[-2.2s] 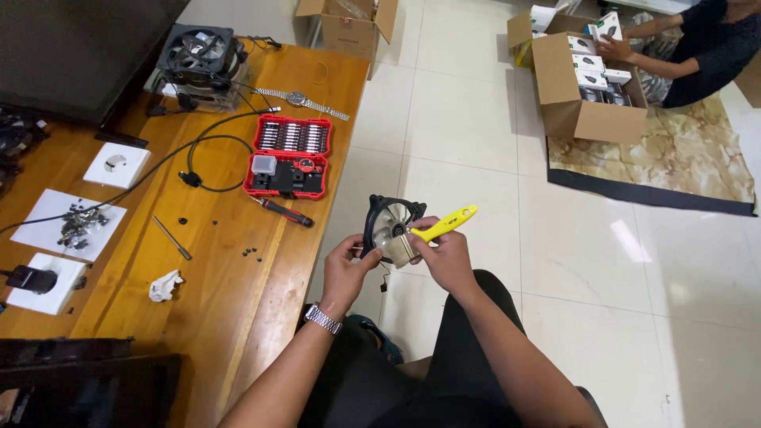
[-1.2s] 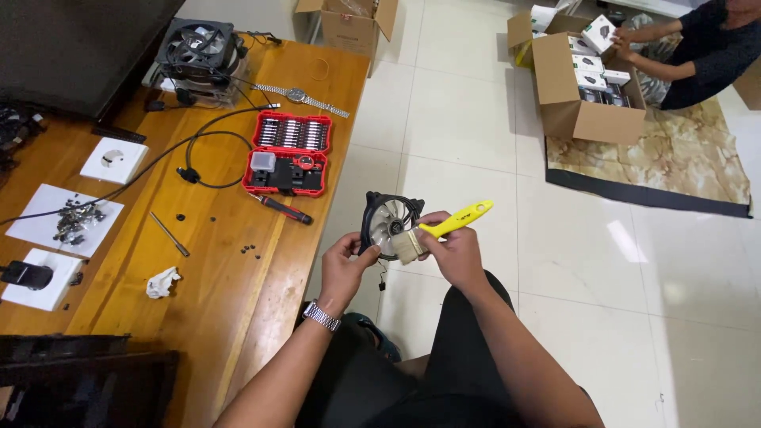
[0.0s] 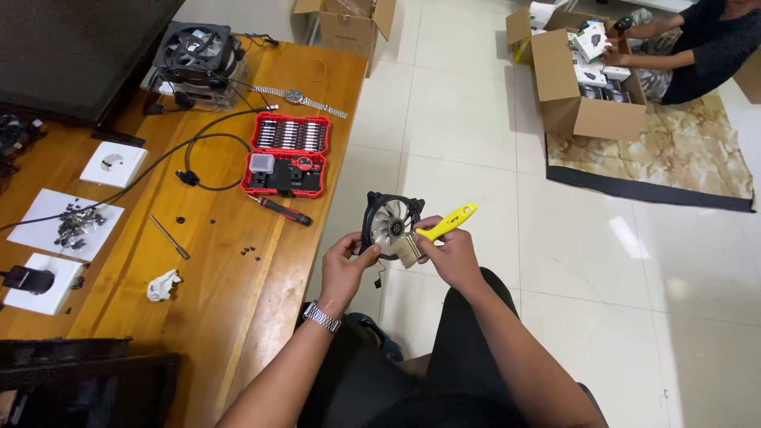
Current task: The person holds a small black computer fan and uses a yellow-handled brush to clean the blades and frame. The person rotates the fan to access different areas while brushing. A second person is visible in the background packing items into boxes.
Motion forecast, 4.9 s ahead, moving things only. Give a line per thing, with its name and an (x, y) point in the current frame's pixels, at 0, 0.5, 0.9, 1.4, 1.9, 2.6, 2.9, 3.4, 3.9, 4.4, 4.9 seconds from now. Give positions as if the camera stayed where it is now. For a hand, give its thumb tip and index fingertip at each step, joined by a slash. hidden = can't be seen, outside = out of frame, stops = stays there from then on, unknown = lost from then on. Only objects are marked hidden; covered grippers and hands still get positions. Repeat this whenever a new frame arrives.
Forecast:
yellow-handled brush: (436, 231) (433, 230) (433, 229) (431, 231) (427, 234) (433, 232) (420, 240) (426, 229) (431, 226) (426, 234) (431, 233)
right hand: (413, 238)/(414, 227) (412, 238)/(412, 226) (410, 239)/(409, 227) (408, 237)/(406, 226) (403, 242)/(402, 230) (409, 237)/(406, 223) (403, 245)/(399, 232) (401, 237)/(401, 224) (407, 232)/(406, 221) (403, 244)/(401, 232) (412, 240)/(409, 228)

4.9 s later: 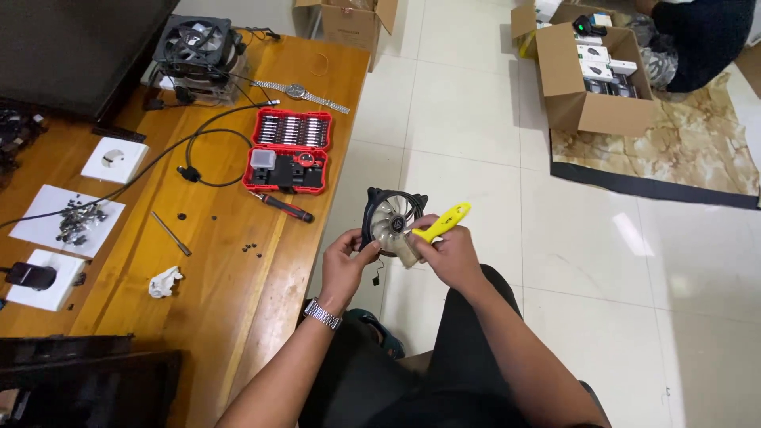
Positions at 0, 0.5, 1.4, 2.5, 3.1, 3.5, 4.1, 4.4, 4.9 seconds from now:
small black computer fan: (395, 222) (397, 222) (396, 222) (410, 215) (416, 245) (417, 247) (394, 224) (395, 224) (400, 226)
yellow-handled brush: (434, 231) (446, 220) (437, 230) (467, 233) (475, 231) (474, 228) (479, 237) (457, 244) (458, 239)
left hand: (379, 244)/(373, 233) (379, 245)/(373, 232) (380, 245)/(374, 232) (397, 255)/(380, 228) (386, 252)/(384, 232) (392, 265)/(388, 240) (380, 246)/(372, 231) stops
right hand: (414, 238)/(411, 225) (422, 222)/(420, 209) (416, 240)/(415, 227) (442, 233)/(446, 245) (456, 236)/(448, 234) (454, 230)/(446, 226) (449, 239)/(448, 220) (432, 243)/(433, 220) (437, 238)/(430, 219)

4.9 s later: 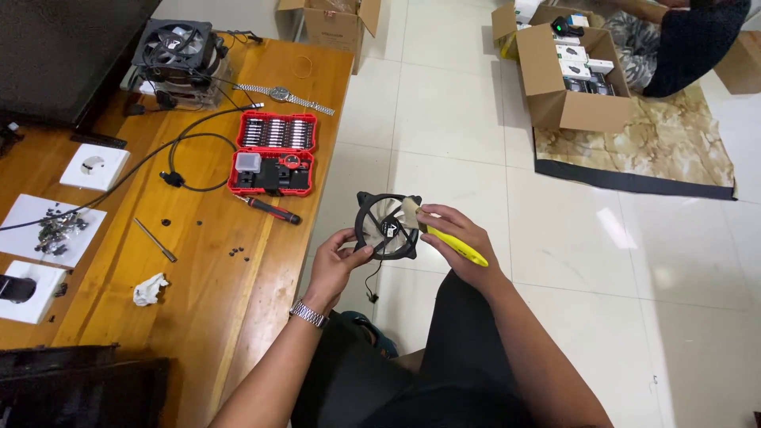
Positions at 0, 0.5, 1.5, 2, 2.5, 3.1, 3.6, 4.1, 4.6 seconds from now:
yellow-handled brush: (444, 237) (458, 230) (440, 235) (444, 234) (457, 225) (444, 227) (444, 234) (444, 236) (440, 245)
right hand: (423, 237)/(416, 218) (438, 233)/(435, 210) (421, 232)/(420, 215) (422, 228)/(424, 216) (436, 220)/(440, 204) (422, 227)/(426, 207) (424, 231)/(425, 216) (424, 230)/(425, 217) (419, 238)/(419, 224)

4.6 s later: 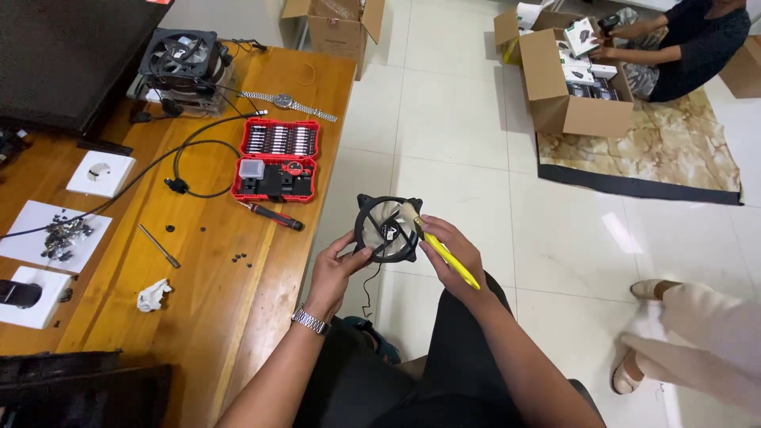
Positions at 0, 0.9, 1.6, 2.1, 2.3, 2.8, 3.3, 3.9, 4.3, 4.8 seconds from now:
yellow-handled brush: (442, 251) (452, 228) (451, 236) (449, 237) (442, 242) (436, 245) (436, 243) (440, 243) (442, 237) (442, 244)
right hand: (421, 244)/(421, 230) (435, 227)/(438, 210) (433, 237)/(428, 224) (426, 237)/(429, 221) (423, 238)/(421, 225) (416, 238)/(412, 226) (419, 237)/(416, 224) (421, 237)/(416, 226) (424, 235)/(423, 218) (419, 235)/(414, 225)

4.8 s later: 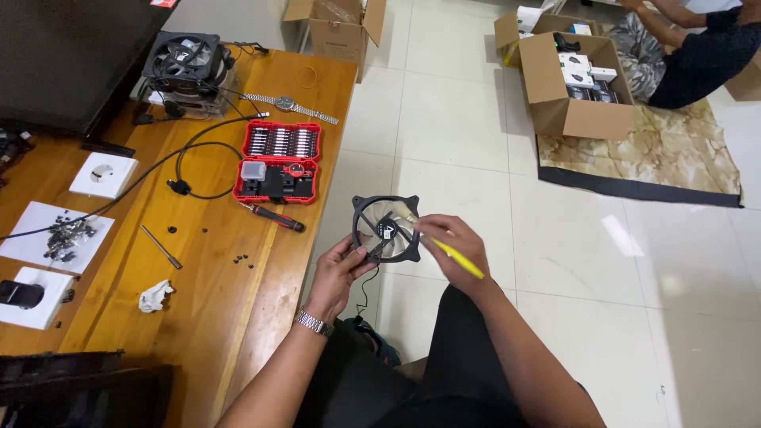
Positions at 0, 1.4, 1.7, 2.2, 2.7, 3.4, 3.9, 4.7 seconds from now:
yellow-handled brush: (442, 246) (442, 258) (445, 249) (451, 238) (438, 261) (451, 253) (458, 252) (448, 251)
right hand: (420, 237)/(415, 227) (424, 250)/(417, 239) (427, 245)/(421, 234) (434, 240)/(437, 217) (423, 253)/(412, 246) (429, 248)/(425, 234) (438, 248)/(437, 232) (427, 244)/(426, 228)

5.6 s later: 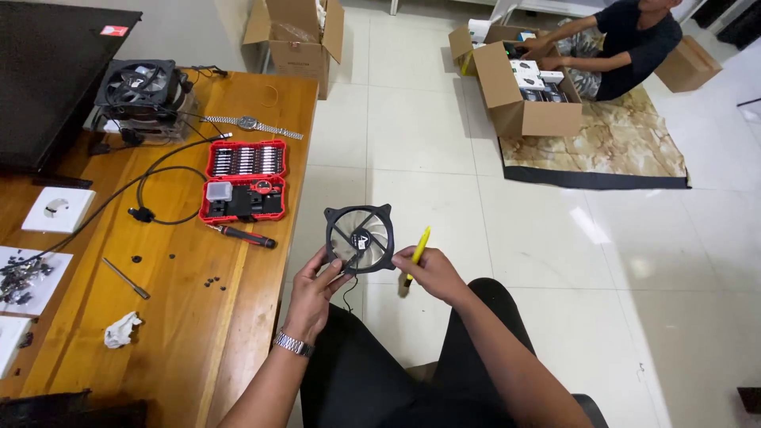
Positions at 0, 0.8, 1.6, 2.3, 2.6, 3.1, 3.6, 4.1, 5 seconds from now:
left hand: (341, 261)/(335, 241) (347, 266)/(351, 256) (345, 266)/(337, 248) (346, 269)/(336, 248) (340, 268)/(336, 253) (337, 266)/(333, 251) (348, 271)/(339, 250) (352, 270)/(348, 260) (343, 270)/(335, 240)

